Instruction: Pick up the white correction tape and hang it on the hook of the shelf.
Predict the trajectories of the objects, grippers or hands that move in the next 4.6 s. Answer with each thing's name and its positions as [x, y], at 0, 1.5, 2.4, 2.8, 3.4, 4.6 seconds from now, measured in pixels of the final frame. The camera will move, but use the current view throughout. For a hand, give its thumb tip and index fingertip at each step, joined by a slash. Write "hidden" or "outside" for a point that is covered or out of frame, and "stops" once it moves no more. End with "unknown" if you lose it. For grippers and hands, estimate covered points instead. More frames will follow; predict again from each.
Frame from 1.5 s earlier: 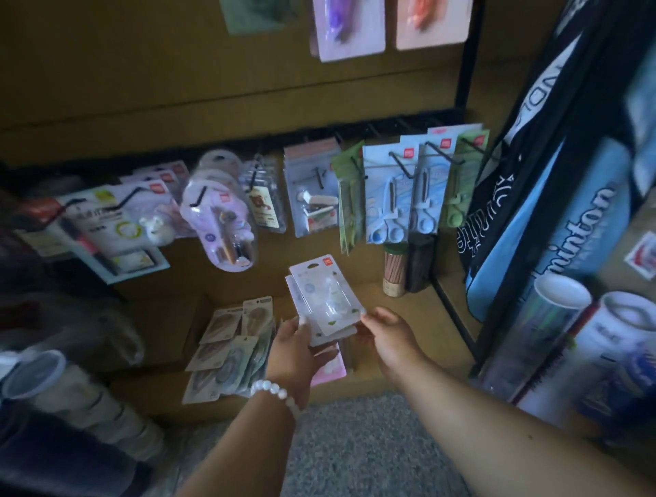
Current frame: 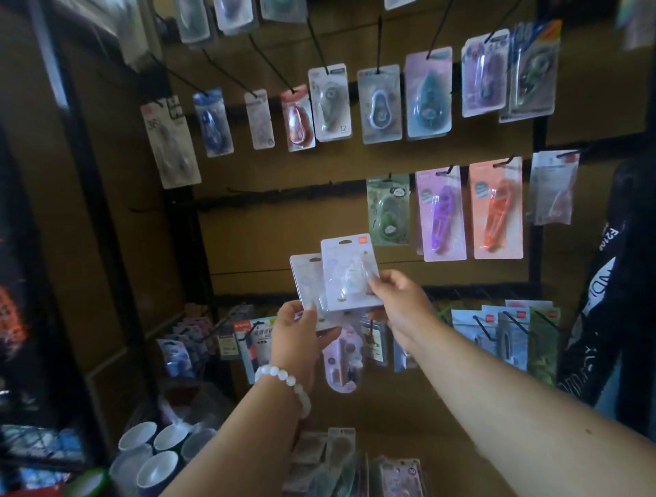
white correction tape pack: [311, 287] [295, 262] [324, 212] [321, 214] [332, 210] hidden
white correction tape pack: [350, 272] [341, 206] hidden hidden hidden hidden
left hand: [316, 304]/[317, 302] [281, 274]/[291, 278] [288, 268]/[310, 275] [291, 278]/[311, 286] [293, 289]/[312, 300] [343, 435]/[344, 444]
right hand: [365, 274]/[364, 280] [345, 227]/[349, 251] [334, 214]/[336, 214] [331, 215]/[333, 219] [337, 208]/[355, 226] [388, 422]/[394, 435]

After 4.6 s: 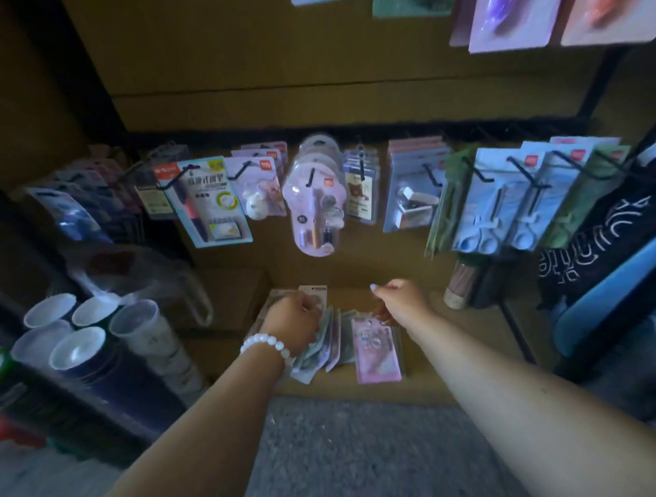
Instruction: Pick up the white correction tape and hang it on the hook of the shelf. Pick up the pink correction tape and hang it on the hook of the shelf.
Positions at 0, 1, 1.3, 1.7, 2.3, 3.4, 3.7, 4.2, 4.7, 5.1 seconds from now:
pink cartoon correction tape pack: [376, 349] [376, 349] [361, 330] [339, 339] [334, 345] [215, 281] [168, 223] [132, 139] [122, 45] [143, 72]
cream cartoon correction tape pack: hidden hidden [382, 317] [382, 317] [379, 310] [213, 357] [158, 261] [143, 95] outside outside
left hand: [317, 303]/[318, 312] [338, 353]/[342, 356] [360, 330]/[343, 341] [352, 335]/[339, 339] [343, 340]/[331, 344] [238, 308]/[226, 302] [193, 250]/[181, 240] [150, 146]/[141, 137] [111, 18]/[113, 28] [105, 37]/[109, 50]
right hand: [370, 287]/[378, 300] [390, 352]/[392, 357] [381, 341]/[385, 343] [398, 341]/[402, 348] [400, 335]/[400, 342] [302, 303]/[303, 316] [246, 230]/[252, 238] [250, 135]/[240, 148] outside outside

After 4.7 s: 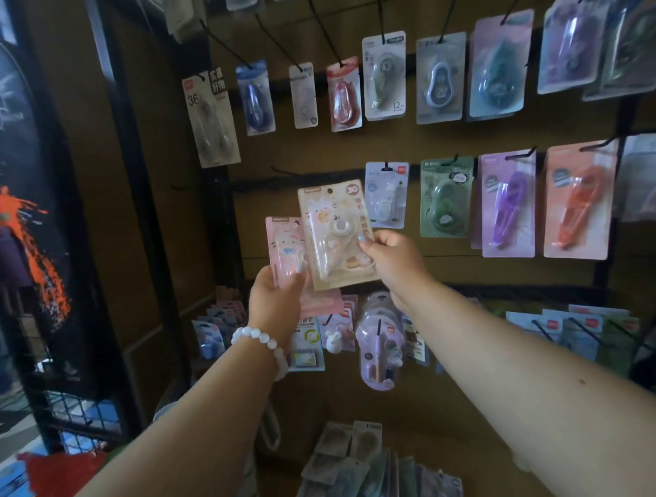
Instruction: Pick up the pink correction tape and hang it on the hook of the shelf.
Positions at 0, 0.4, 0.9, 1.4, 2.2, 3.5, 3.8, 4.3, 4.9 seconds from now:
pink cartoon correction tape pack: [291, 261] [292, 268] [288, 270] [284, 269] [326, 211] [329, 213] [335, 215] [343, 207] [344, 208]
cream cartoon correction tape pack: [337, 235] [331, 208] [330, 212] [335, 207] hidden hidden hidden hidden hidden
left hand: [303, 264]/[297, 262] [291, 264]/[285, 265] [286, 267]/[281, 267] [282, 265]/[279, 265] [299, 241]/[304, 253] [305, 257]/[314, 271] [304, 264]/[314, 273] [304, 283]/[313, 294] [350, 395]/[348, 408]
right hand: [357, 238]/[355, 252] [351, 210]/[352, 227] [350, 214]/[351, 235] [349, 222]/[359, 227] [335, 211]/[336, 223] [351, 207]/[343, 218] [355, 212]/[350, 231] [363, 213]/[362, 226] [379, 375]/[387, 390]

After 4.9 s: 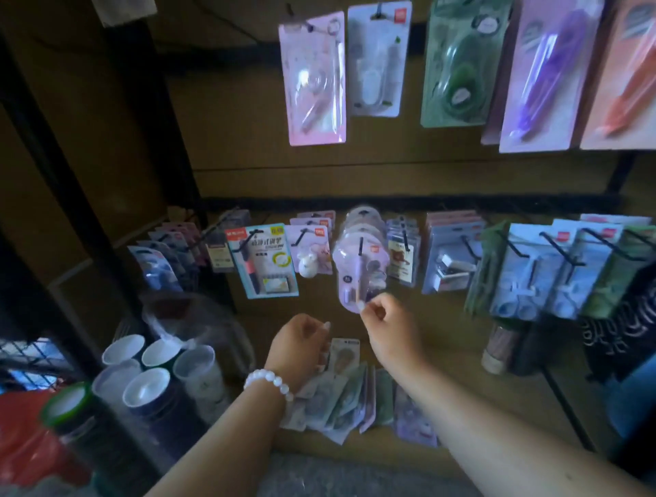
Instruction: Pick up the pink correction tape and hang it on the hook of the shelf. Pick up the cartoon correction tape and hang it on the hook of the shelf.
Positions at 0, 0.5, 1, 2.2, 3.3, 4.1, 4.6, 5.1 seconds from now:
purple cartoon correction tape pack: [414, 420] [414, 420] [414, 420] [385, 390] [361, 388] [298, 353] [250, 285] [219, 160]
cream cartoon correction tape pack: hidden hidden hidden [418, 400] [417, 375] [345, 365] [299, 301] [272, 130]
left hand: [326, 322]/[324, 337] [359, 386]/[359, 391] [376, 398]/[379, 399] [387, 387]/[380, 392] [361, 389]/[353, 386] [310, 370]/[300, 370] [271, 301]/[263, 299] [232, 172]/[224, 166]
right hand: [360, 300]/[369, 317] [417, 369]/[422, 383] [427, 401]/[438, 417] [419, 381]/[415, 393] [437, 380]/[434, 384] [372, 359]/[372, 373] [308, 289]/[318, 306] [280, 117]/[297, 131]

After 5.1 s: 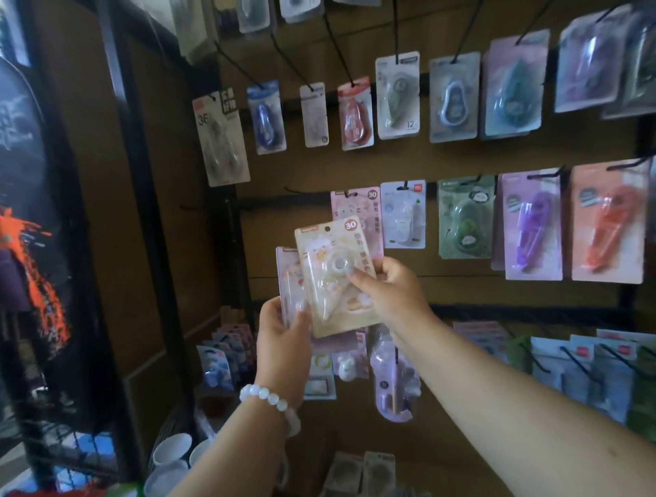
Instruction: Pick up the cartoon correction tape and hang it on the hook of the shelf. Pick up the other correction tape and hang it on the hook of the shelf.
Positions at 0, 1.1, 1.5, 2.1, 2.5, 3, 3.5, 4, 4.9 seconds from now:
purple cartoon correction tape pack: [293, 289] [297, 301] [311, 294] [340, 245] [345, 238] [354, 230] [355, 229] [355, 229] hidden
cream cartoon correction tape pack: [337, 276] [356, 228] [353, 227] [353, 227] hidden hidden hidden hidden hidden
left hand: [306, 301]/[299, 296] [289, 303]/[280, 298] [299, 292]/[295, 291] [296, 283]/[307, 290] [297, 290]/[308, 294] [308, 312]/[315, 318] [314, 338]/[315, 341] [344, 410]/[346, 415] outside
right hand: [343, 268]/[352, 274] [362, 222]/[371, 235] [355, 263]/[361, 277] [351, 232]/[352, 243] [356, 220]/[357, 229] [361, 218]/[366, 234] [379, 252]/[385, 265] [378, 404]/[391, 424] outside

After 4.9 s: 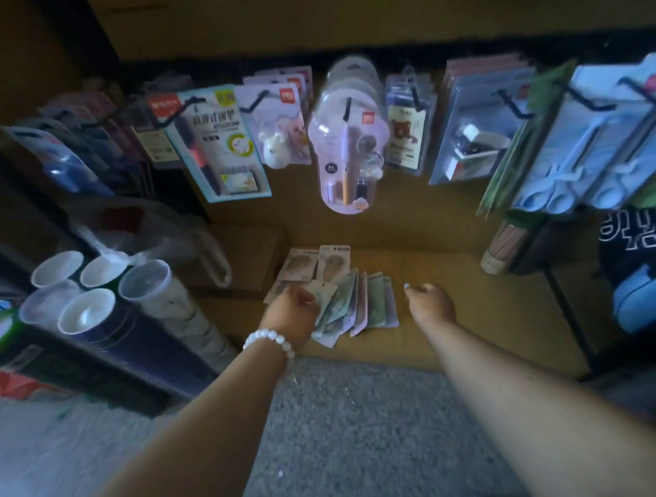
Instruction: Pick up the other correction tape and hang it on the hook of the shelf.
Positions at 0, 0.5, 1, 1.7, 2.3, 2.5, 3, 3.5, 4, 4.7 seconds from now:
stack of correction tape packs with green front: [341, 301] [341, 301] [341, 301] [349, 289] [333, 306] [324, 318] [319, 317] [317, 309] [278, 281] [147, 189]
pale pink correction tape pack: [361, 305] [361, 305] [361, 305] [369, 280] [352, 318] [344, 323] [349, 343] [348, 318] [326, 280] [264, 167]
left hand: [317, 302]/[316, 300] [320, 322]/[320, 324] [320, 318]/[322, 328] [312, 311]/[316, 318] [312, 306]/[326, 320] [315, 312]/[331, 319] [325, 311]/[328, 317] [324, 306]/[332, 301] [282, 281]/[302, 276] [121, 184]/[160, 166]
right hand: [408, 284]/[409, 303] [372, 300]/[376, 315] [331, 298]/[359, 302] [335, 296]/[362, 295] [332, 321]/[337, 313] [325, 331]/[326, 324] [365, 286]/[354, 304] [336, 293]/[332, 300] [327, 263]/[323, 271] [292, 153]/[298, 190]

